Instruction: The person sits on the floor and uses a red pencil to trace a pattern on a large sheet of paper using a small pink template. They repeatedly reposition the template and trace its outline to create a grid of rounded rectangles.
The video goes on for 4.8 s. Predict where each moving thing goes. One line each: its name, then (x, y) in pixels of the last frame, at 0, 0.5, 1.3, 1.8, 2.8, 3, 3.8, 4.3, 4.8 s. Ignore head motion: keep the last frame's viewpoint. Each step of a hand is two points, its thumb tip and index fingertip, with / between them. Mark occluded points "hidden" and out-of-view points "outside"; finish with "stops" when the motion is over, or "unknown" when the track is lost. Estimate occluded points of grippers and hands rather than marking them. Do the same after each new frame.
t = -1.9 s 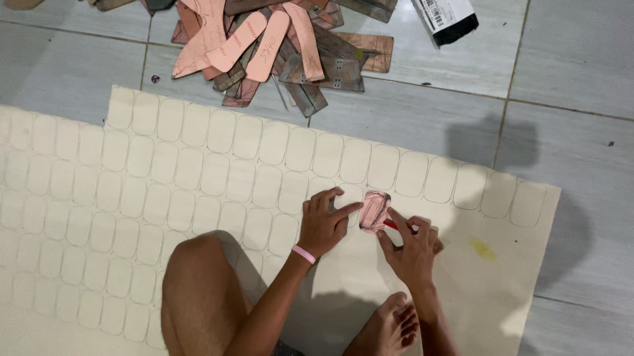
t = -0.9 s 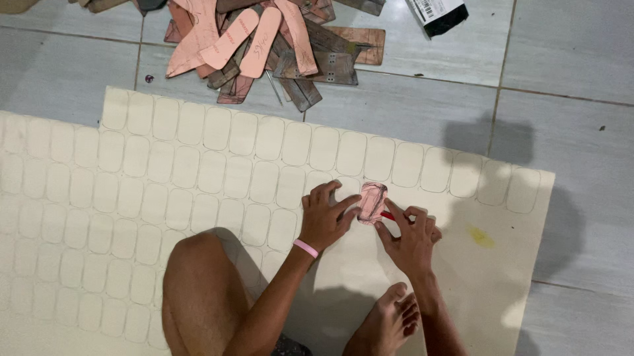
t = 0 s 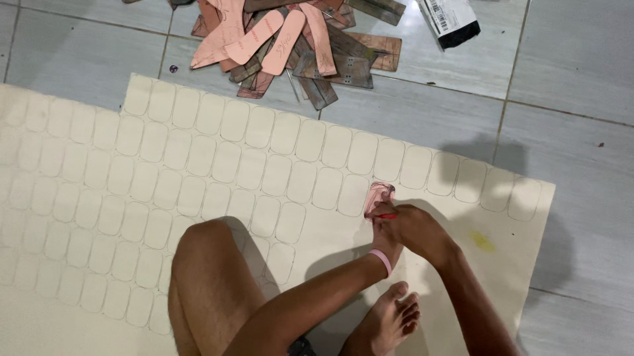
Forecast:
small pink template: (378, 200) (375, 208) (382, 206) (392, 216) (403, 209) (402, 206) (398, 213) (397, 204) (402, 208)
red pencil: (389, 217) (392, 203) (384, 248) (427, 249) (449, 242) (458, 222) (408, 210) (420, 251) (434, 244)
left hand: (390, 233)/(394, 207) (381, 226)/(383, 211) (372, 218)/(371, 211) (385, 233)/(390, 215) (394, 224)/(396, 211) (397, 221)/(406, 208) (409, 242)/(411, 228) (396, 218)/(399, 211) (389, 218)/(394, 211)
right hand: (403, 222)/(390, 216) (388, 210)/(380, 204) (378, 244)/(374, 233) (426, 247)/(420, 236) (450, 242)/(443, 231) (460, 220)/(449, 210) (408, 224)/(399, 220) (421, 247)/(411, 224) (428, 247)/(420, 241)

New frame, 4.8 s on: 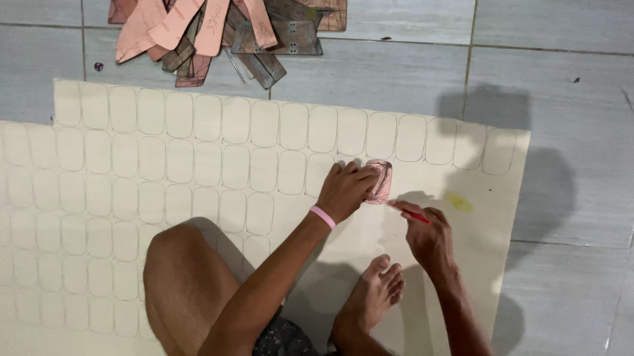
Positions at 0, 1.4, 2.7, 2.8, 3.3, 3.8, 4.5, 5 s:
small pink template: (378, 181) (399, 179) (400, 183) (400, 181) (403, 182) (425, 183) (426, 181) (418, 191)
red pencil: (415, 215) (449, 209) (437, 196) (430, 215) (444, 215) (471, 214) (472, 211) (451, 195)
left hand: (366, 193)/(370, 185) (393, 197)/(395, 176) (403, 200)/(404, 189) (394, 197)/(402, 184) (396, 196)/(399, 181) (420, 200)/(421, 178) (422, 197)/(422, 176) (422, 219)/(426, 202)
right hand: (410, 217)/(401, 213) (451, 207)/(440, 199) (432, 194)/(423, 182) (426, 212)/(420, 197) (439, 213)/(426, 199) (473, 212)/(464, 202) (474, 209)/(466, 200) (452, 202)/(445, 206)

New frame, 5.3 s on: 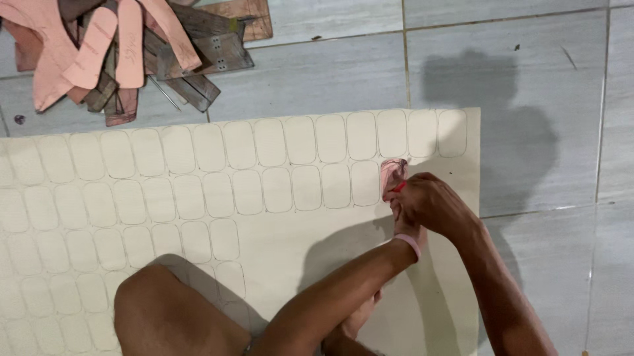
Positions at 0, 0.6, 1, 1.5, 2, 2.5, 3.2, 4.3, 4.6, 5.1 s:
small pink template: (393, 178) (389, 179) (391, 182) (394, 183) (394, 186) (416, 185) (415, 187) (416, 190) (417, 191) (431, 191)
red pencil: (399, 187) (423, 176) (410, 174) (425, 227) (446, 221) (465, 221) (466, 220) (462, 209) (438, 235) (478, 231)
left hand: (417, 218)/(420, 194) (399, 204)/(397, 192) (400, 207)/(399, 192) (379, 193)/(387, 184) (393, 203)/(395, 182) (411, 202)/(412, 179) (410, 203)/(408, 190) (416, 215)/(427, 193) (403, 202)/(410, 194) (424, 203)/(426, 189)
right hand: (405, 200)/(398, 198) (425, 183)/(413, 166) (409, 182)/(400, 172) (421, 225)/(411, 214) (444, 219)/(436, 207) (466, 218)/(455, 209) (468, 218)/(457, 208) (462, 209)/(450, 196) (438, 238)/(425, 221) (481, 229)/(470, 219)

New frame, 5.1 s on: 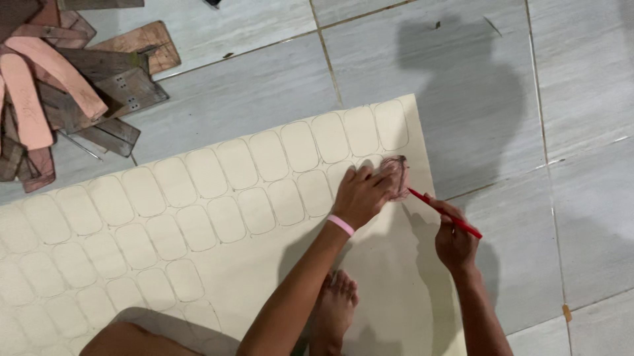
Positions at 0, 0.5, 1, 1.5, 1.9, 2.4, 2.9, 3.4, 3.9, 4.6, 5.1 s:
small pink template: (395, 178) (398, 167) (397, 168) (400, 170) (401, 173) (392, 167) (390, 180) (362, 189) (243, 251) (228, 241) (227, 235)
red pencil: (445, 213) (447, 213) (446, 213) (411, 178) (422, 160) (434, 210) (462, 202) (383, 196) (264, 258) (255, 252) (257, 247)
left hand: (390, 191)/(390, 176) (393, 184)/(389, 171) (393, 184)/(389, 172) (398, 185)/(402, 167) (405, 193)/(409, 187) (393, 185)/(400, 168) (385, 201)/(396, 179) (228, 263)/(225, 238) (206, 252)/(193, 234) (211, 259)/(205, 239) (195, 260)/(208, 238)
right hand: (446, 210)/(435, 201) (450, 210)/(438, 201) (445, 210)/(436, 202) (418, 192)/(409, 194) (414, 164)/(403, 157) (432, 210)/(418, 196) (462, 201)/(453, 190) (372, 205)/(384, 187) (260, 269)/(249, 245) (247, 259)/(237, 234) (248, 256)/(236, 231)

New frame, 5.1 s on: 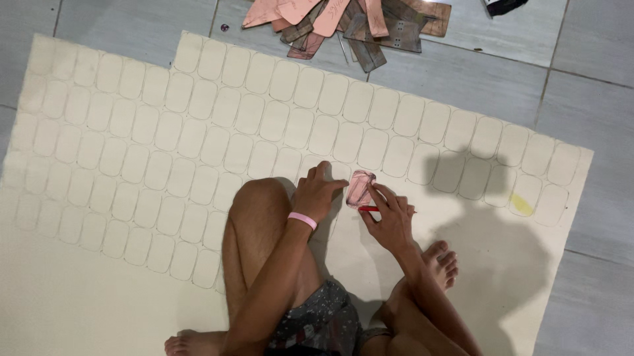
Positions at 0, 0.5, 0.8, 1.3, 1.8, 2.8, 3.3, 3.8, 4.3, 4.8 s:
small pink template: (361, 188) (359, 186) (358, 186) (359, 185) (360, 186) (359, 190) (360, 192) (384, 203) stops
red pencil: (376, 209) (376, 208) (375, 208) (407, 183) (363, 196) (368, 234) (382, 216) (412, 219) stops
left hand: (328, 194)/(346, 184) (329, 195)/(346, 183) (328, 195)/(346, 183) (359, 200)/(366, 181) (354, 206)/(369, 191) (350, 193)/(354, 189) (349, 194)/(358, 191) (375, 210)/(385, 198) (354, 196)/(368, 189) (352, 198)/(370, 192)
right hand: (362, 214)/(370, 188) (362, 213)/(369, 187) (361, 212)/(368, 186) (403, 193)/(406, 180) (363, 206)/(352, 195) (365, 229)/(355, 217) (382, 220)/(375, 213) (387, 222)/(401, 202) (380, 221)/(396, 195) (380, 220)/(396, 195)

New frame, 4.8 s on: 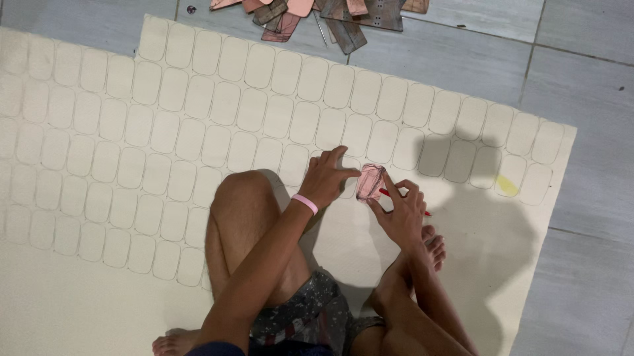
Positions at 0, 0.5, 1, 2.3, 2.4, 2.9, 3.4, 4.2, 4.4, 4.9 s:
small pink template: (371, 182) (371, 181) (371, 182) (378, 189) (388, 196) (392, 189) (391, 189) (391, 187) (389, 185) (395, 190)
red pencil: (398, 199) (410, 182) (375, 196) (410, 215) (418, 218) (423, 220) (424, 222) (430, 214) (437, 188) (408, 178)
left hand: (339, 182)/(358, 174) (367, 196)/(369, 187) (365, 198)/(380, 179) (369, 201)/(379, 187) (380, 209)/(390, 192) (383, 205)/(392, 183) (382, 204)/(391, 183) (379, 196)/(387, 183) (393, 198)/(394, 186) (389, 205)/(394, 199)
right hand: (369, 203)/(386, 176) (393, 188)/(405, 172) (384, 207)/(368, 200) (411, 220)/(406, 209) (419, 220)/(414, 210) (429, 223)/(419, 215) (431, 225)/(421, 215) (438, 218)/(428, 210) (434, 191)/(423, 182) (409, 187)/(397, 183)

